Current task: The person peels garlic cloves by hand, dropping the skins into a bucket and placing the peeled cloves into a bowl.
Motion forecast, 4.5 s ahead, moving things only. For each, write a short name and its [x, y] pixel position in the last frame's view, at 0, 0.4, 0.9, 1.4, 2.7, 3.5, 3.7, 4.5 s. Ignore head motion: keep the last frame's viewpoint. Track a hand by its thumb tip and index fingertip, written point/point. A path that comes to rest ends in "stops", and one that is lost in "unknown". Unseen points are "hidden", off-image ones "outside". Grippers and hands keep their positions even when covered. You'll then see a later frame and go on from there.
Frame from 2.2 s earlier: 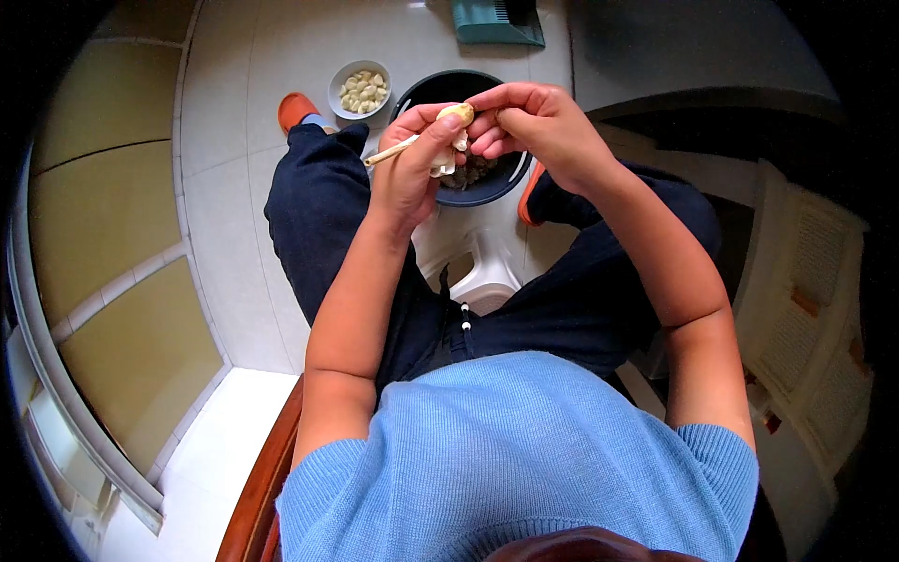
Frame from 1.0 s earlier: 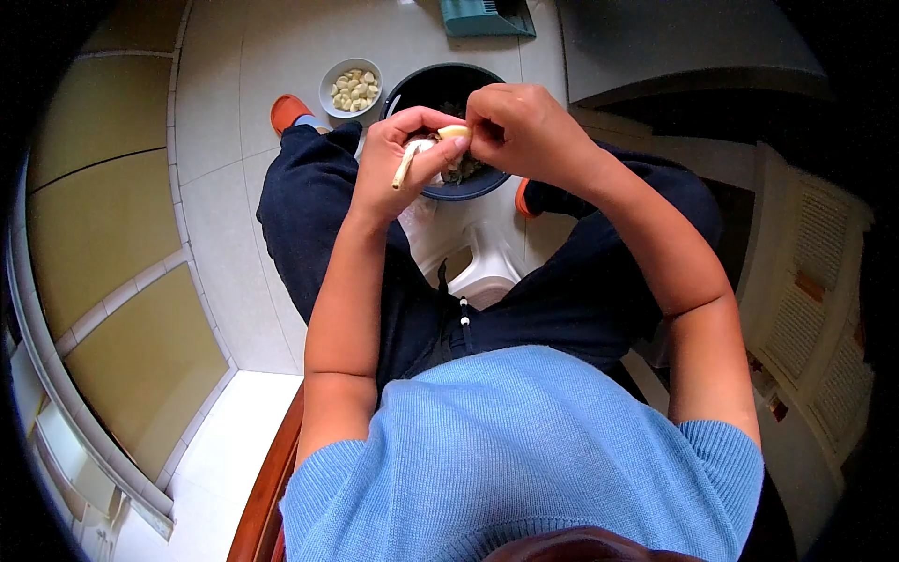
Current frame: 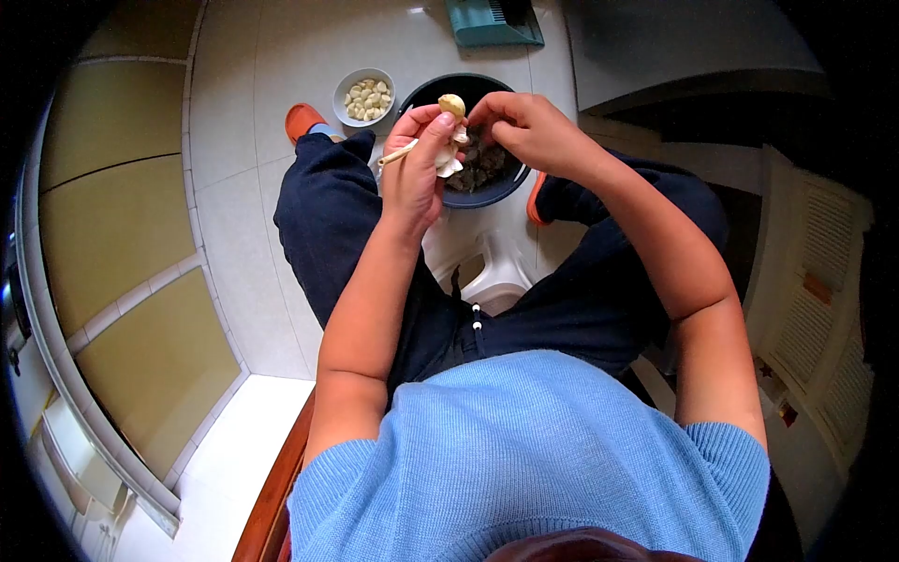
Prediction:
garlic bulb with stem: [444, 152] [443, 156] [432, 147] [447, 151] [440, 147] [429, 143] stops
pale yellow garlic clove: [451, 105] [466, 107] [473, 114] [469, 125] [476, 117] [474, 100] [470, 103] [469, 107]
left hand: [446, 117]/[447, 107] [470, 131]/[470, 126] [460, 127]/[459, 120] [463, 132]/[460, 126] [464, 131]/[461, 125] [457, 118]/[456, 118] stops
right hand: [482, 129]/[474, 122] [475, 110]/[464, 104] [474, 116]/[463, 110] [470, 129]/[460, 124] [478, 117]/[465, 110] [486, 96]/[460, 90] [481, 97]/[456, 90] [480, 101]/[457, 95]

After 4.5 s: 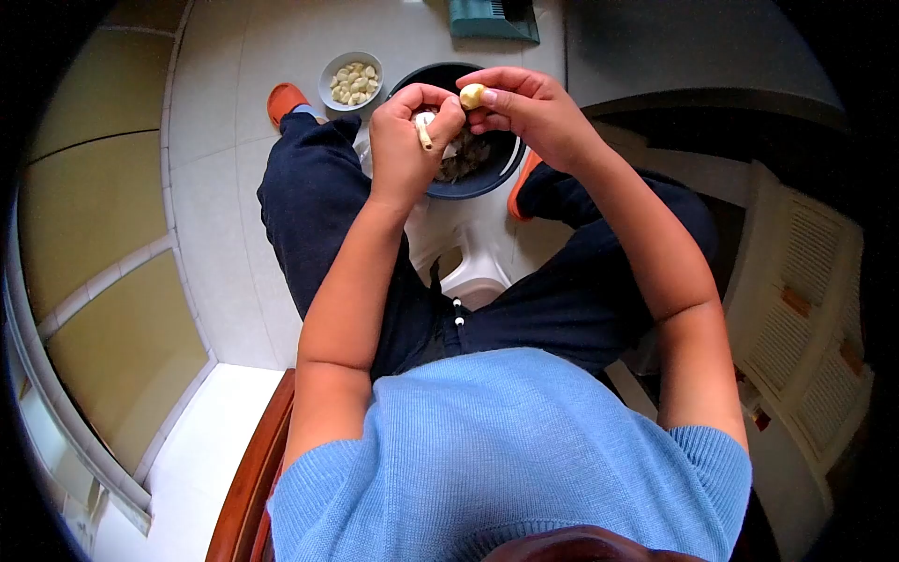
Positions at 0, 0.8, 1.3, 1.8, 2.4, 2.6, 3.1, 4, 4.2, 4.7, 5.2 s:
pale yellow garlic clove: [472, 96] [476, 100] [477, 107] [491, 79] [481, 91] [482, 95] [480, 96] [476, 95] [482, 89] [481, 93] [478, 99]
right hand: [485, 91]/[460, 83] [482, 97]/[463, 89] [479, 108]/[465, 96] [504, 77]/[483, 71] [491, 87]/[477, 83] [484, 96]/[477, 90] [485, 102]/[477, 91] [485, 99]/[472, 94] [492, 91]/[476, 85] [491, 92]/[472, 82] [484, 103]/[469, 88]

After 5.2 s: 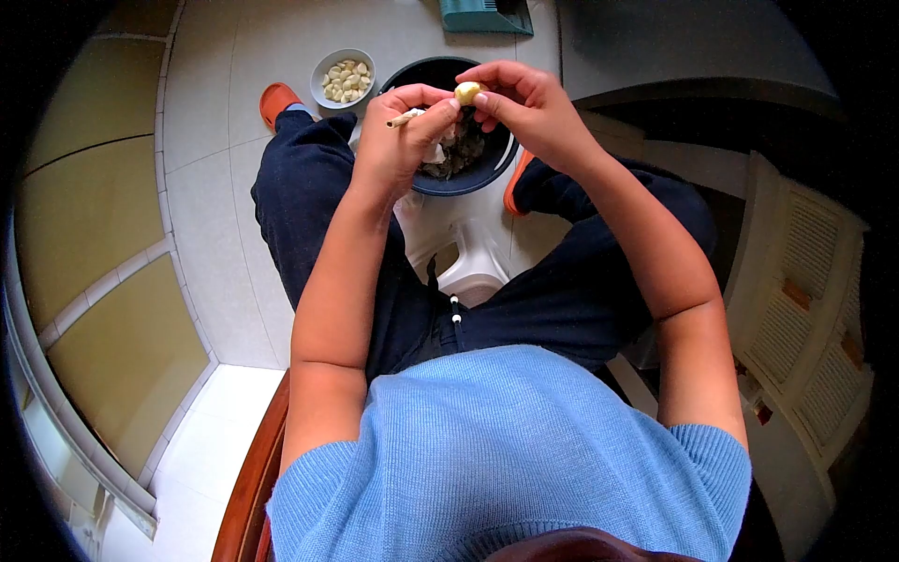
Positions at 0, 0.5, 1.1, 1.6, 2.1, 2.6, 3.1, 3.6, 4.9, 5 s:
garlic bulb with stem: [424, 131] [426, 132] [422, 125] [423, 124] [424, 125] [421, 126] [426, 122] [421, 122] [364, 174] [358, 175]
pale yellow garlic clove: [466, 93] [460, 95] [465, 84] [469, 84] [468, 85] [460, 85] [474, 76] [472, 80] [352, 57] hidden
left hand: [457, 102]/[459, 103] [453, 107]/[454, 107] [450, 98]/[454, 101] [455, 102]/[454, 109] [454, 97]/[457, 99] [447, 97]/[449, 98] [449, 100]/[453, 98] [445, 92]/[449, 91] [379, 159]/[376, 145] [375, 159]/[370, 144]
right hand: [473, 96]/[457, 81] [467, 98]/[451, 86] [476, 82]/[455, 75] [479, 81]/[457, 71] [477, 83]/[456, 74] [469, 86]/[450, 77] [480, 89]/[464, 62] [476, 93]/[463, 68] [353, 57]/[349, 57] [352, 63]/[353, 64]

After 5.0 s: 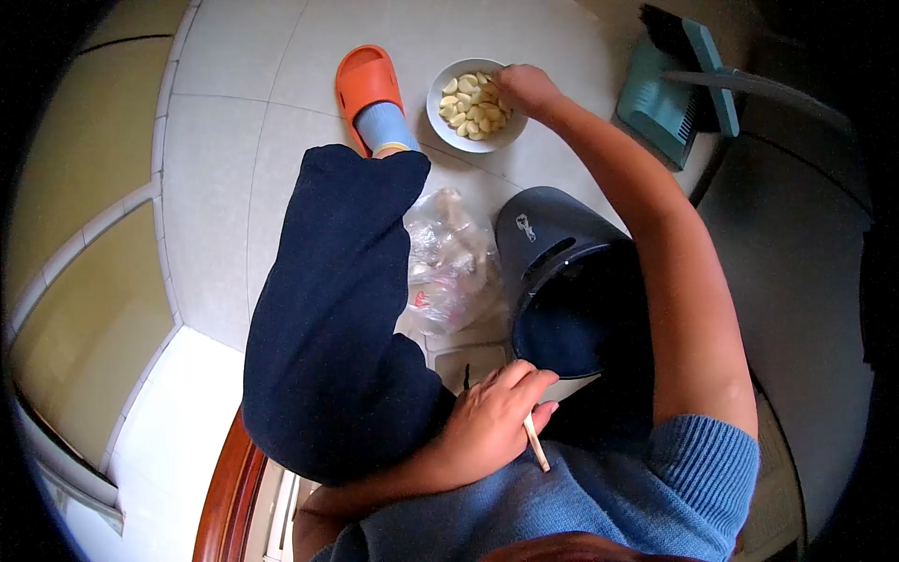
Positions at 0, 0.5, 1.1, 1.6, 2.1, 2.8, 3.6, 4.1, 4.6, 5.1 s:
garlic bulb with stem: [527, 419] [521, 434] [564, 488] [610, 434] [623, 427] [469, 143] [615, 392] [620, 399] [636, 387] [638, 413]
yellowish garlic clove: hidden [491, 81] [625, 471] [649, 418] [655, 407] [472, 130] hidden hidden hidden hidden
left hand: [551, 409]/[551, 378] [550, 422]/[547, 408] [609, 493]/[625, 462] [648, 432]/[658, 400] [668, 422]/[671, 390] [483, 127]/[471, 134] [656, 397]/[658, 355] [633, 411]/[647, 364] [635, 397]/[651, 362] [640, 431]/[660, 372]
right hand: [500, 89]/[498, 87] [506, 90]/[509, 80] [620, 478]/[623, 461] [658, 425]/[658, 405] [660, 412]/[654, 388] [642, 424]/[636, 404] [645, 433]/[634, 407] [638, 406]/[634, 386] [645, 400]/[649, 377] [637, 430]/[646, 406]

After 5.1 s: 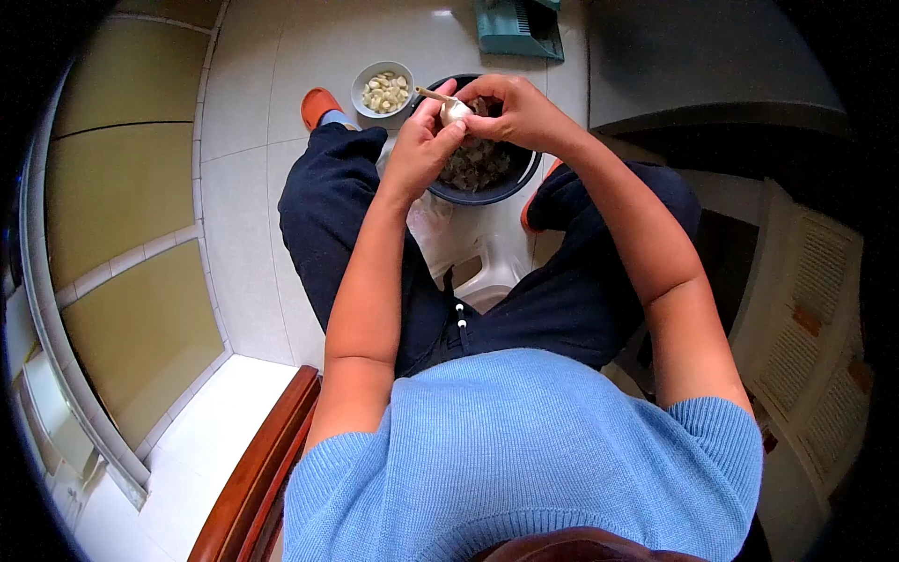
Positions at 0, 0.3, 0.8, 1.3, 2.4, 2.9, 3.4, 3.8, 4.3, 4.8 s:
left hand: [464, 121]/[456, 87] [468, 130]/[468, 99] [464, 118]/[453, 87] [481, 136]/[477, 126] [426, 103]/[427, 91] [451, 101]/[442, 92] [460, 106]/[451, 94] [442, 99]/[449, 87] [435, 96]/[435, 86] [458, 106]/[452, 96]
right hand: [462, 122]/[458, 106] [469, 133]/[456, 118] [467, 116]/[456, 108] [462, 127]/[463, 120] [480, 125]/[486, 121] [473, 105]/[476, 105] [481, 100]/[485, 99] [503, 91]/[505, 91] [490, 114]/[482, 110] [482, 97]/[486, 93]

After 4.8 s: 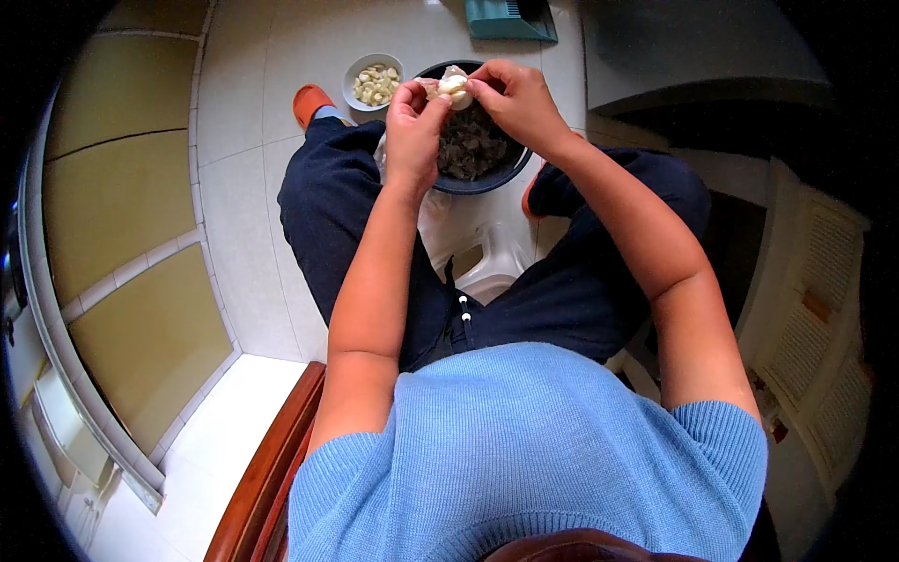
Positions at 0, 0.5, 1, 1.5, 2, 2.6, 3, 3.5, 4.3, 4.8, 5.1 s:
garlic bulb with stem: [454, 90] [472, 95] [461, 97] [436, 83] [446, 106] [455, 111] [467, 111] [451, 96] [456, 105] hidden hidden
garlic clove with papery skin: hidden hidden hidden hidden hidden hidden [468, 91] [499, 68] [484, 78] [475, 106] [485, 93]
left hand: [446, 95]/[438, 84] [460, 95]/[458, 77] [448, 87]/[447, 69] [417, 78]/[429, 65] [426, 83]/[447, 71] [436, 84]/[453, 76] [442, 84]/[461, 64] [435, 77]/[452, 68] [474, 93]/[463, 97] [463, 106]/[473, 129] [440, 94]/[458, 115]
right hand: [470, 84]/[474, 80] [480, 73]/[488, 83] [480, 76]/[483, 84] [483, 98]/[482, 95] [459, 106]/[458, 96] [460, 107]/[463, 106] [476, 77]/[469, 93] [511, 52]/[486, 63] [477, 82]/[472, 88] [480, 86]/[471, 107] [490, 74]/[476, 94]

